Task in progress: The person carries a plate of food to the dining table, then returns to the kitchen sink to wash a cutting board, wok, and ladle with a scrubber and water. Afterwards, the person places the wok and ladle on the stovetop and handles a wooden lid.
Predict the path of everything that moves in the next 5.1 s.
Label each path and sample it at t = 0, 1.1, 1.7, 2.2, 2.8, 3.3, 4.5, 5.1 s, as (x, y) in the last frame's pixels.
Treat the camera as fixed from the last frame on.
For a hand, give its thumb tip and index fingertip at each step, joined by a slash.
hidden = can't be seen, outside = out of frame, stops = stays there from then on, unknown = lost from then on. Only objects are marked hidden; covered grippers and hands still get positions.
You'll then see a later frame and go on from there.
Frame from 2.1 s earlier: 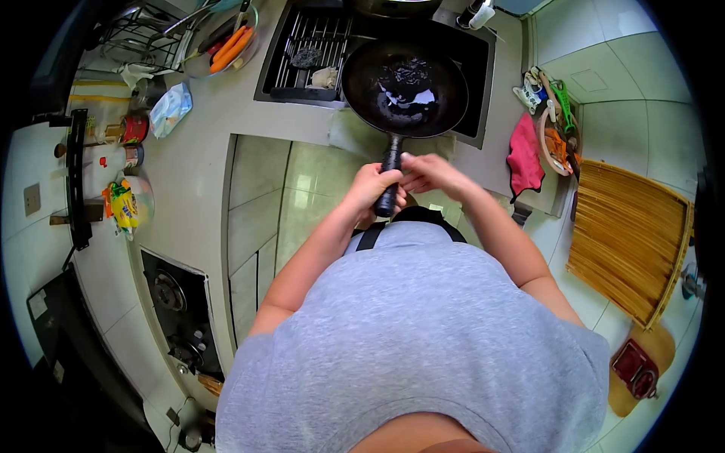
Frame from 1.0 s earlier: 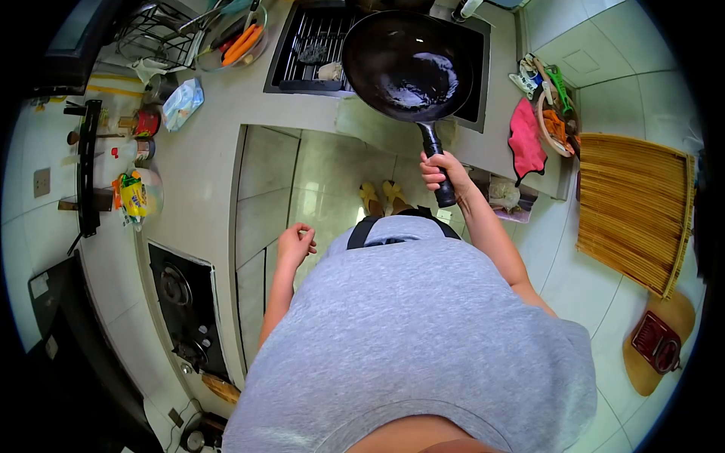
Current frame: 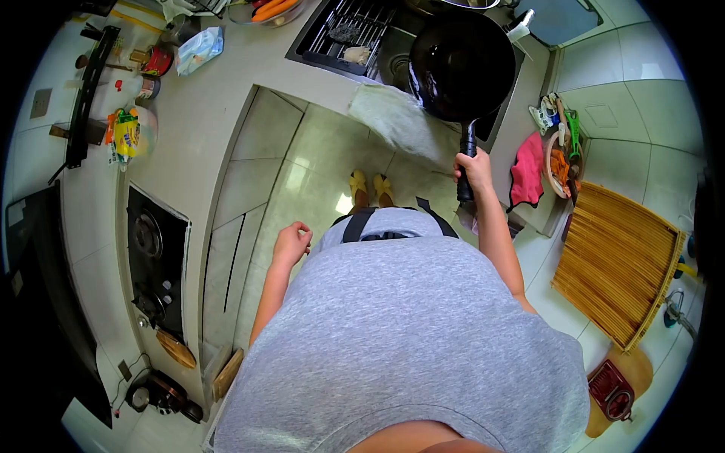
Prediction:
black wok: (461, 68) (419, 75) (405, 75) (237, 170) (130, 243) stops
long steel ladle: (147, 328) (147, 328) (147, 328) (147, 328) (147, 328) (147, 328) (147, 328) (155, 342)
left hand: (310, 233)/(307, 233) (312, 272)/(309, 271) (279, 317)/(278, 315) (275, 354)/(274, 354) (273, 362)/(274, 363) (255, 358)/(257, 359) (169, 351)/(173, 352) (169, 344)/(172, 344)
right hand: (456, 159)/(462, 159) (481, 161)/(485, 141) (442, 177)/(446, 174) (282, 249)/(280, 248) (154, 285)/(155, 284) (150, 281)/(151, 279) (199, 289)/(203, 283) (193, 327)/(194, 320)

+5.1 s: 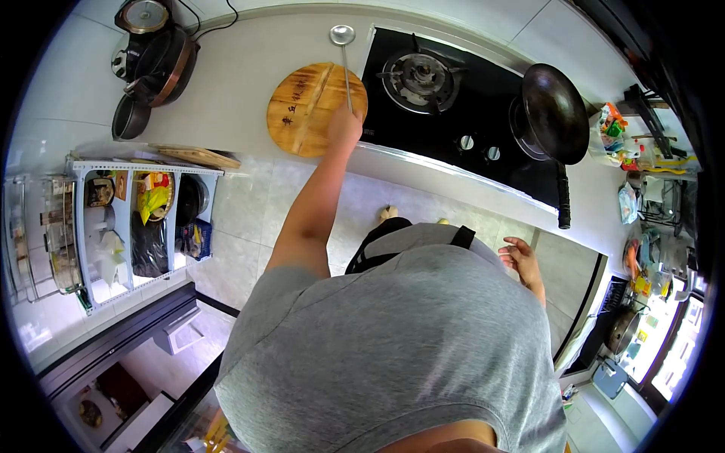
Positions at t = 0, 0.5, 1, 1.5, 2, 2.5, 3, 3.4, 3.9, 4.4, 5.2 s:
long steel ladle: (346, 70) (406, 77) (586, 245) (599, 337) (611, 342) (608, 353) (601, 354) (601, 357) (599, 360) stops
left hand: (358, 110)/(350, 115) (370, 155)/(361, 153) (557, 292)/(556, 296) (593, 341)/(593, 341) (611, 333)/(615, 332) (612, 349)/(616, 348) (607, 356)/(610, 355) (606, 360)/(608, 358) (603, 362)/(602, 364) stops
right hand: (511, 250)/(507, 241) (504, 265)/(501, 257) (525, 327)/(523, 320) (549, 371)/(551, 366) (570, 382)/(571, 379) (595, 378)/(594, 379) (601, 368)/(600, 365) stops

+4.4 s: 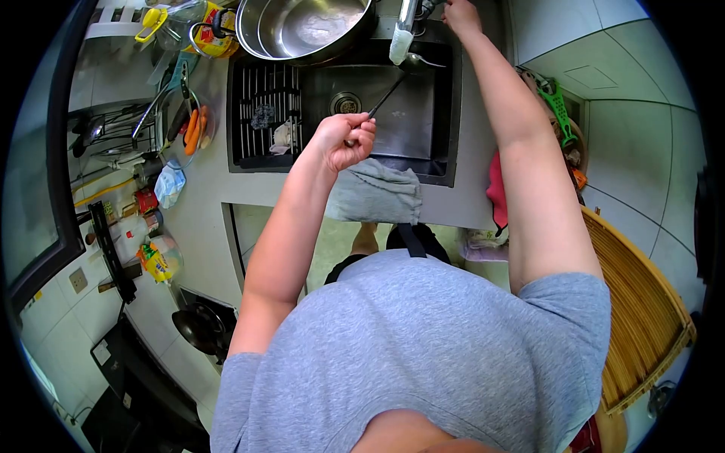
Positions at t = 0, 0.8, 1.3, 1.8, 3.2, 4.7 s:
long steel ladle: (389, 93) (380, 94) (384, 101) (317, 135) (207, 367) (210, 356)
left hand: (365, 114)/(371, 120) (363, 112)/(368, 116) (367, 127)/(371, 135) (307, 201)/(305, 199) (239, 372)/(240, 368) (268, 397)/(270, 397)
right hand: (447, 1)/outside outside outside (443, 2)/outside (238, 369)/(242, 366) (215, 362)/(218, 351)

